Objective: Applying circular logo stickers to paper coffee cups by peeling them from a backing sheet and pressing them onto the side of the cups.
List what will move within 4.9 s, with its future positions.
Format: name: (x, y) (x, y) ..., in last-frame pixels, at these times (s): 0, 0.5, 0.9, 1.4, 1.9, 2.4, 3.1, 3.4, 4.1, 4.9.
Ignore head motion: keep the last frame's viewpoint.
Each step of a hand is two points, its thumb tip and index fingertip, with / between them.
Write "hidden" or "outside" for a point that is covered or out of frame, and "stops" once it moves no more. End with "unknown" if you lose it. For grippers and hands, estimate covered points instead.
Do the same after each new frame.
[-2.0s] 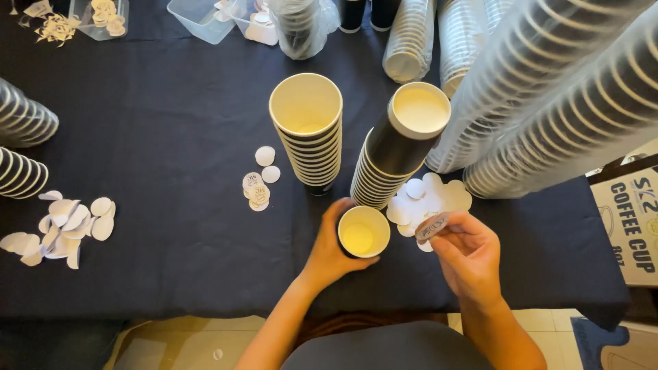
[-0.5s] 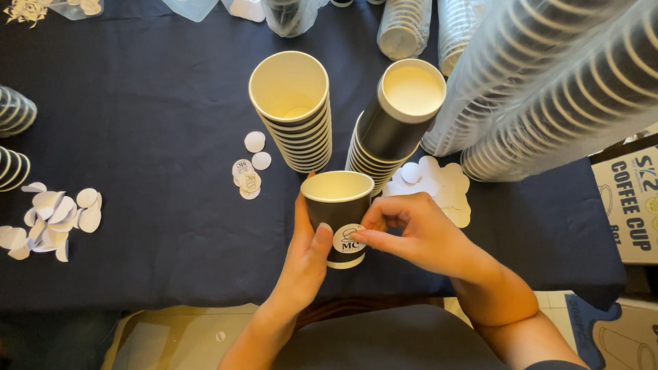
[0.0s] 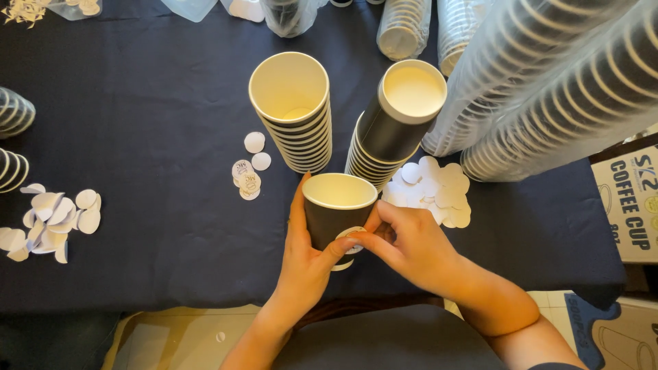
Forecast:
black paper coffee cup: (339, 214) (215, 75) (286, 71) (293, 78) (293, 78) (293, 78) (293, 78) (293, 78) (293, 78) hidden
black paper cup with logo sticker: (403, 108) (403, 108) (403, 108) (403, 108) (405, 64) (299, 51) (237, 53) (242, 34) (295, 54) (290, 72)
round white logo sticker: (351, 241) (293, 99) hidden hidden hidden hidden hidden hidden hidden hidden
left hand: (353, 234)/(306, 176) (292, 104)/(197, 49) (333, 93)/(226, 15) (404, 164)/(351, 92) (441, 113)/(381, 3) (331, 101)/(201, 8) (275, 90)/(184, 49) (289, 74)/(197, 35) (324, 99)/(253, 83) (432, 134)/(383, 69)
right hand: (355, 238)/(375, 237) (389, 232)/(394, 232) (399, 159)/(467, 103) (374, 152)/(418, 107) (391, 179)/(485, 91) (386, 205)/(446, 138) (370, 176)/(448, 107) (361, 171)/(424, 116) (360, 167)/(417, 98) (412, 129)/(414, 90)

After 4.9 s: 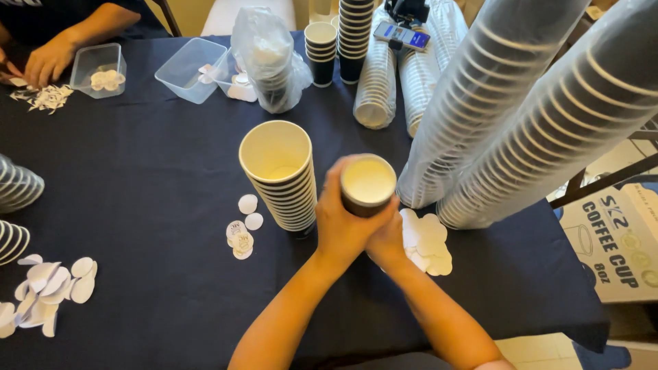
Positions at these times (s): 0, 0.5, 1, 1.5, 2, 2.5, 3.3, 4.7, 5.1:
black paper coffee cup: (367, 187) (289, 252) (356, 273) (325, 270) stops
round white logo sticker: hidden hidden (240, 253) (241, 252) (255, 264) (281, 302) (314, 248) (323, 245) (324, 244)
left hand: (397, 201)/(351, 151) (272, 285)/(285, 216) (251, 264)/(228, 251) (244, 251)/(234, 249) (245, 266)/(245, 261) (277, 297)/(268, 273) (312, 289)/(298, 257) (331, 256)/(323, 238) (333, 255)/(324, 234)
right hand: (379, 198)/(381, 163) (375, 242)/(417, 185) (348, 296)/(342, 239) (340, 295)/(359, 254) (358, 296)/(355, 285) (292, 290)/(286, 273) (328, 245)/(328, 244) (346, 255)/(342, 255) (348, 256)/(343, 253)

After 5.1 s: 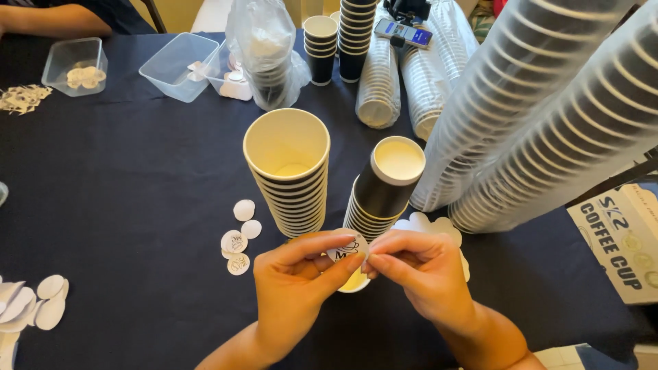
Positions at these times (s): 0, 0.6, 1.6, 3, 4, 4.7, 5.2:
black paper coffee cup: (354, 282) (354, 282) (354, 282) (354, 282) (354, 282) (354, 282) (347, 265)
round white logo sticker: (347, 248) (348, 248) (349, 250) (362, 244) (370, 259) (371, 289) (437, 260)
left hand: (359, 261)/(348, 236) (359, 263)/(349, 236) (360, 266)/(350, 240) (366, 260)/(361, 239) (369, 260)/(337, 243) (379, 278)/(368, 260) (331, 304)/(356, 230)
right hand: (375, 261)/(369, 258) (375, 262)/(370, 261) (377, 264)/(372, 263) (384, 260)/(382, 257) (415, 226)/(435, 229) (384, 277)/(386, 276) (449, 261)/(453, 249)

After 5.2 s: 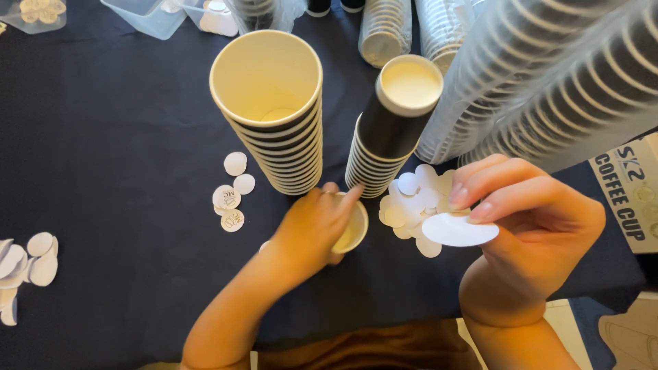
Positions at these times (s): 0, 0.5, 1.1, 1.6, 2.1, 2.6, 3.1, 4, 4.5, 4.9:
black paper coffee cup: (350, 224) (344, 221) (315, 190) (354, 195) (337, 181) (360, 194) (363, 193) (198, 25) (252, 65) (252, 65)
black paper coffee cup: (401, 105) (401, 105) (401, 105) (401, 105) (401, 105) (401, 105) (401, 105) (401, 105) (388, 101) (405, 125)
round white logo sticker: (460, 229) (392, 167) (442, 115) (474, 155) (487, 143) (391, 229) (381, 233) hidden hidden hidden
left hand: (332, 263)/(359, 187) (325, 274)/(294, 139) (344, 256)/(327, 165) (347, 283)/(324, 192) (371, 242)/(310, 143) (335, 246)/(312, 139) (372, 236)/(297, 139) (304, 85)/(117, 31) (397, 202)/(342, 157) (400, 171)/(370, 94)
right hand: (476, 231)/(479, 215) (365, 287)/(414, 177) (436, 219)/(457, 139) (361, 280)/(480, 184) (478, 235)/(520, 165) (406, 224)/(417, 226) (393, 234)/(408, 231) (442, 123)/(444, 125) (354, 124)/(403, 59) (371, 151)/(404, 84)

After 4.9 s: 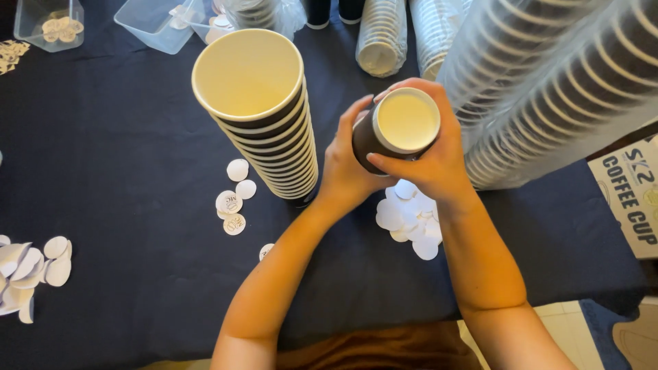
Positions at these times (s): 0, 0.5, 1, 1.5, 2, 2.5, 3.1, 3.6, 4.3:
black paper coffee cup: (397, 129) (470, 127) (563, 123) (470, 164) (337, 232) (343, 210) stops
round white logo sticker: (266, 252) (266, 252) (266, 252) (266, 255) (260, 250) (342, 303) (353, 241) (350, 221) (348, 223)
left hand: (398, 175)/(367, 101) (405, 180)/(376, 110) (359, 246)/(347, 181) (271, 262)/(263, 245) (286, 251)/(267, 230) (366, 278)/(358, 260) (378, 263)/(349, 236) (373, 253)/(346, 224) (371, 258)/(348, 225)
right hand: (367, 155)/(397, 91) (459, 153)/(484, 73) (598, 186)/(596, 107) (429, 207)/(367, 181) (327, 270)/(336, 208) (413, 296)/(408, 269) (390, 251)/(394, 249) (385, 247)/(387, 245) (386, 253)/(388, 249)

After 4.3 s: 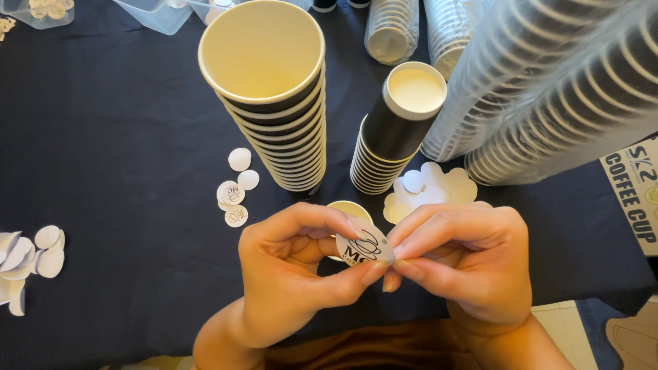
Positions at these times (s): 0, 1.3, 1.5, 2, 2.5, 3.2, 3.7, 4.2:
left hand: (380, 271)/(356, 234) (376, 275)/(358, 235) (378, 279)/(359, 237) stops
right hand: (397, 267)/(400, 263) (397, 270)/(402, 265) (399, 273)/(405, 268) (399, 274)/(404, 269) stops

